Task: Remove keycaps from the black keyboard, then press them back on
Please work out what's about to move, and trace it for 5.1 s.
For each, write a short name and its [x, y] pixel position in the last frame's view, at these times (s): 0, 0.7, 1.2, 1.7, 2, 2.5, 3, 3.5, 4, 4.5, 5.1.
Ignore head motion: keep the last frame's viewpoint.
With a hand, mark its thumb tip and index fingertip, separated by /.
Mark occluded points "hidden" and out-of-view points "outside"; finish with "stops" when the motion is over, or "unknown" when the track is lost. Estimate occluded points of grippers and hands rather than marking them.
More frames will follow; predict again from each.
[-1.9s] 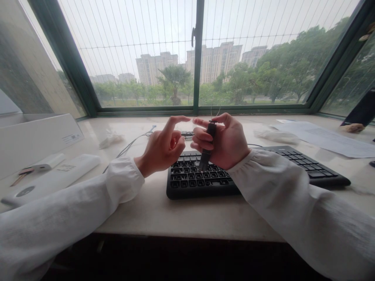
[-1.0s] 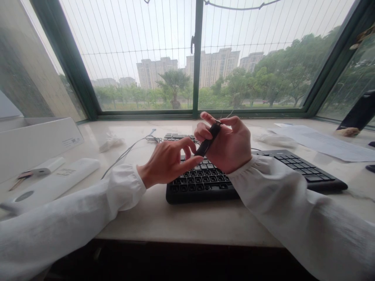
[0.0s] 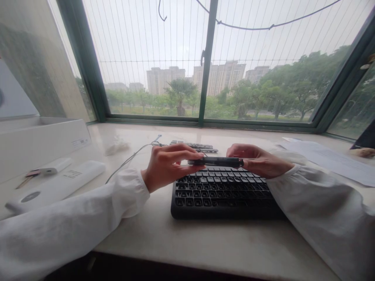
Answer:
left hand: [204, 169]/[204, 159] [206, 170]/[205, 162] [205, 170]/[204, 163] [204, 171]/[205, 161] [205, 173]/[206, 165] [204, 173]/[204, 165] [205, 172]/[203, 164] [206, 165]/[201, 170] [196, 162]/[196, 163] [197, 167]/[203, 170] [197, 166]/[202, 171]
right hand: [240, 165]/[229, 161] [241, 168]/[231, 163] [235, 169]/[229, 166] [236, 163]/[230, 163] [235, 159]/[225, 161] [232, 158]/[228, 155] [230, 160]/[222, 155] [209, 163]/[204, 163] [205, 168]/[208, 167] [204, 177]/[205, 170] [205, 177]/[205, 172]

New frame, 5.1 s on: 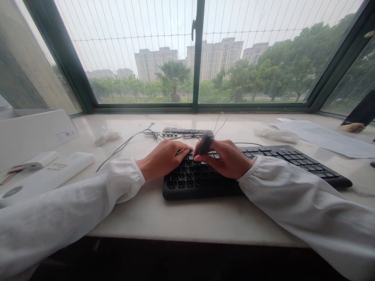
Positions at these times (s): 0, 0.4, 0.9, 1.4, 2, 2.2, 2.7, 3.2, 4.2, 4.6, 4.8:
black keycap puller with wire loop: [204, 144] [204, 155] [207, 147] [206, 155] [206, 144] [206, 143] [197, 141] [196, 139] [200, 141] [202, 144] [203, 146]
right hand: [196, 159]/[197, 155] [198, 163]/[197, 156] [198, 161]/[199, 157] [199, 168]/[198, 160] [196, 158]/[199, 152] [195, 158]/[198, 152] [189, 151]/[199, 151] [185, 153]/[197, 149] [189, 153]/[200, 150] [190, 160]/[201, 154] [190, 164]/[202, 156]

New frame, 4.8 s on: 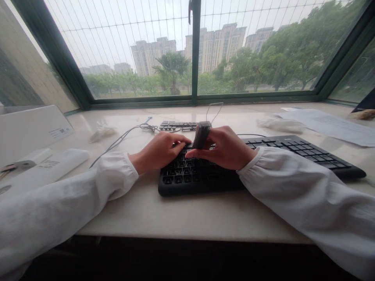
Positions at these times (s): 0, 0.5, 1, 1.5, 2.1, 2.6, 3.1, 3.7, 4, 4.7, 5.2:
black keycap puller with wire loop: [200, 137] [199, 139] [208, 129] [202, 132] [196, 133] [189, 135] [198, 134] [202, 134] [201, 133] [199, 133] [202, 132]
left hand: [186, 144]/[195, 143] [186, 144]/[194, 144] [185, 143]/[193, 145] [185, 143]/[195, 143] [185, 144]/[191, 147] [185, 144]/[188, 148] [185, 144]/[193, 147] [185, 144]/[193, 146] [185, 144]/[194, 144] stops
right hand: [187, 157]/[200, 149] [188, 156]/[196, 148] [191, 142]/[203, 139] [193, 149]/[195, 142] [191, 152]/[190, 144] [188, 152]/[190, 146] [192, 150]/[193, 146] [194, 152]/[195, 146] [193, 150]/[194, 145] [192, 142]/[195, 142] [193, 137]/[196, 143]

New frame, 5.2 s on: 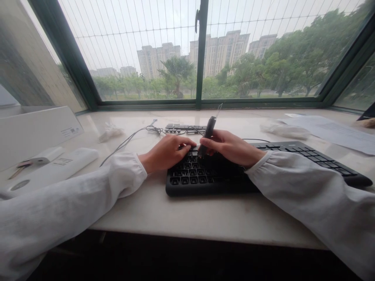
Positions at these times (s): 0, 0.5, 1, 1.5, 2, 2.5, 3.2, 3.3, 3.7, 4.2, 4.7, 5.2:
black keycap puller with wire loop: [207, 136] [206, 136] [200, 134] [199, 135] [198, 135] [199, 135] [203, 130] [205, 127] [204, 139] [207, 149] [207, 142] [206, 155]
right hand: [198, 140]/[200, 146] [198, 137]/[200, 146] [195, 142]/[198, 143] [193, 146]/[197, 147] [193, 145]/[196, 146] [193, 139]/[195, 144] [195, 136]/[198, 142] [196, 139]/[199, 140] [197, 156]/[198, 150] [200, 159]/[199, 151] [200, 158]/[201, 151] [199, 166]/[198, 157]

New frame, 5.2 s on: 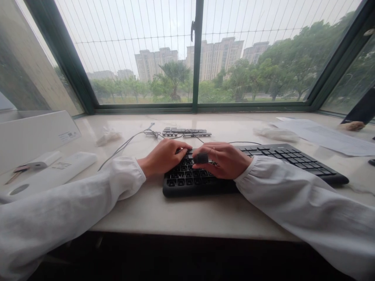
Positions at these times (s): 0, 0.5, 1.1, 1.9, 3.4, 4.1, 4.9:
black keycap puller with wire loop: [200, 158] [204, 144] [229, 113] [243, 135] [249, 137] stops
small black keycap: hidden hidden hidden [189, 165] [193, 147] [193, 151] [196, 157]
left hand: [185, 150]/[195, 150] [187, 150]/[195, 149] [189, 158]/[193, 154] [189, 170]/[191, 165] [193, 153]/[194, 146] [196, 155]/[191, 151] [194, 154]/[188, 153]
right hand: [195, 169]/[194, 159] [197, 154]/[198, 148] [223, 111]/[222, 123] [245, 137]/[247, 136] [195, 147]/[196, 149] [197, 155]/[195, 148] [197, 160]/[194, 155]

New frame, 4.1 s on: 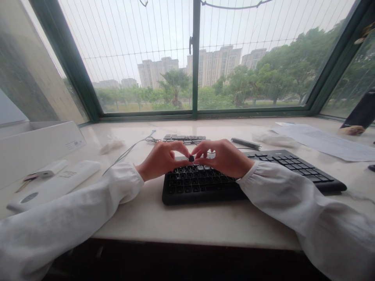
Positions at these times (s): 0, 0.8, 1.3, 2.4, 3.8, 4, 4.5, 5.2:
small black keycap: [191, 158] [195, 165] [192, 169] hidden hidden hidden hidden hidden
left hand: [194, 162]/[190, 158] [193, 162]/[187, 161] [193, 159]/[186, 159] [192, 163]/[187, 163] [187, 168]/[181, 171] stops
right hand: [195, 163]/[193, 156] [196, 168]/[192, 163] [195, 172]/[192, 169] [198, 169]/[194, 168] [199, 171]/[197, 171] [197, 170]/[194, 168] [194, 168]/[193, 167] [194, 169]/[192, 167]

